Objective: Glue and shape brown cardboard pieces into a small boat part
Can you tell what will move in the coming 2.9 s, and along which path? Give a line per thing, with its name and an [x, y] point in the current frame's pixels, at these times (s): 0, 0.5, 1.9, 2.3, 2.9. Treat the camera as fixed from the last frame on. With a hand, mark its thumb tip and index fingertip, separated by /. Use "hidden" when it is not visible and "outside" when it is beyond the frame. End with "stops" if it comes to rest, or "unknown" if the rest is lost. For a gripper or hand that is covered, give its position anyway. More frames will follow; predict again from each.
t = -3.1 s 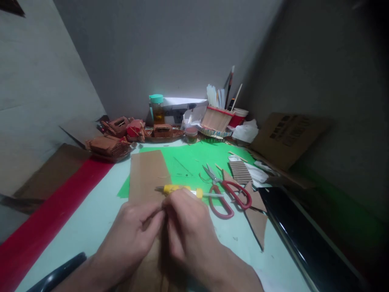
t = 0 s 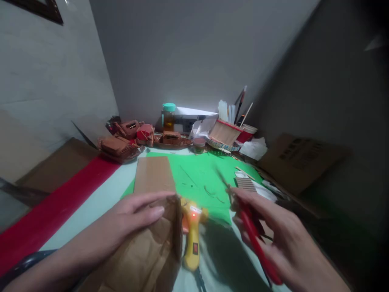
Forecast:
folded brown cardboard boat hull: [146, 255] [146, 269] [136, 273] [119, 287] outside
red-handled scissors: [246, 221] [218, 248] [209, 249] [207, 251] [204, 255]
left hand: [170, 206]/[175, 196] [171, 227]/[176, 220] [172, 230]/[185, 223] [170, 232]/[183, 230] [166, 240]/[174, 241]
right hand: [243, 219]/[232, 196] [221, 274]/[209, 231] [222, 266]/[212, 263] unknown

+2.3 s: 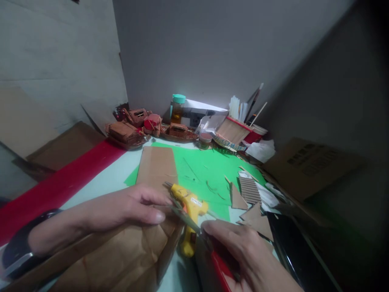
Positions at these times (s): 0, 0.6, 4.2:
folded brown cardboard boat hull: [122, 260] [111, 265] hidden
red-handled scissors: [206, 240] [203, 243] [204, 217]
left hand: [172, 218]/[185, 217] [167, 224]/[174, 227] unknown

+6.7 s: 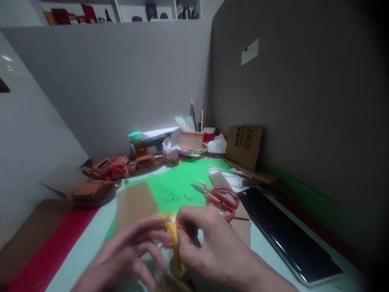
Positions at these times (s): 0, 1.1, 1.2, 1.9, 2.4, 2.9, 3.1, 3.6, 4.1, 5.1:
folded brown cardboard boat hull: [165, 282] outside outside [150, 284] outside [152, 276] [148, 279] [149, 279] [154, 279] [132, 272]
left hand: [158, 246]/[166, 226] [149, 241]/[156, 256] [146, 243]/[153, 264] [152, 237]/[160, 252] [155, 244]/[157, 267] [131, 211]/[142, 209] [133, 215]/[145, 208] [146, 226]/[151, 224] [156, 240]/[164, 240] [124, 231]/[133, 235]
right hand: [183, 232]/[185, 242] [159, 249]/[165, 266] [158, 250]/[165, 269] [161, 245]/[171, 256] [164, 260]/[168, 267] [180, 193]/[186, 213] [176, 202]/[192, 221] [155, 235]/[157, 246] [160, 239]/[159, 250] [142, 236]/[139, 243]

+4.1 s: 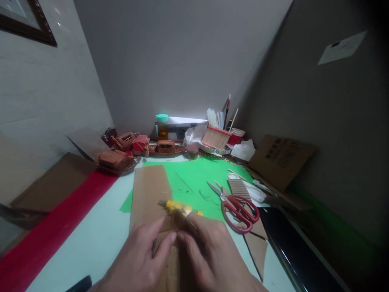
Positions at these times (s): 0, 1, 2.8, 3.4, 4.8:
folded brown cardboard boat hull: [172, 268] [156, 256] [164, 253] [151, 213] [142, 194]
left hand: [176, 230]/[181, 232] [152, 214]/[157, 218] [164, 225]/[161, 237] [144, 189]/[146, 176] [151, 203]/[150, 191]
right hand: [183, 232]/[179, 241] [170, 225]/[164, 229] [174, 233]/[173, 241] [212, 188]/[212, 212] [188, 212]/[180, 200]

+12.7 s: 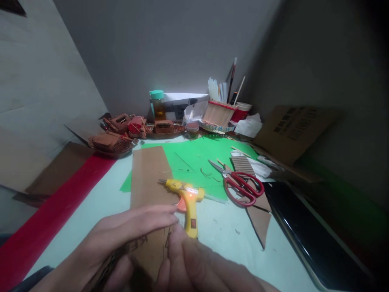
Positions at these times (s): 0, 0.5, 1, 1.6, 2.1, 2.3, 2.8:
folded brown cardboard boat hull: [143, 264] [131, 275] [128, 249] [134, 250] [138, 251] [137, 249] [139, 246]
left hand: [154, 238]/[178, 221] [144, 221]/[165, 207] [134, 201]/[144, 172] [140, 204]/[147, 180] [142, 191]/[157, 179] [142, 192]/[156, 178] [143, 201]/[149, 180]
right hand: [160, 257]/[153, 272] [156, 231]/[154, 205] [193, 201]/[184, 219] [186, 202]/[202, 229] [176, 201]/[175, 219] [178, 205]/[179, 219] [184, 198]/[187, 219]

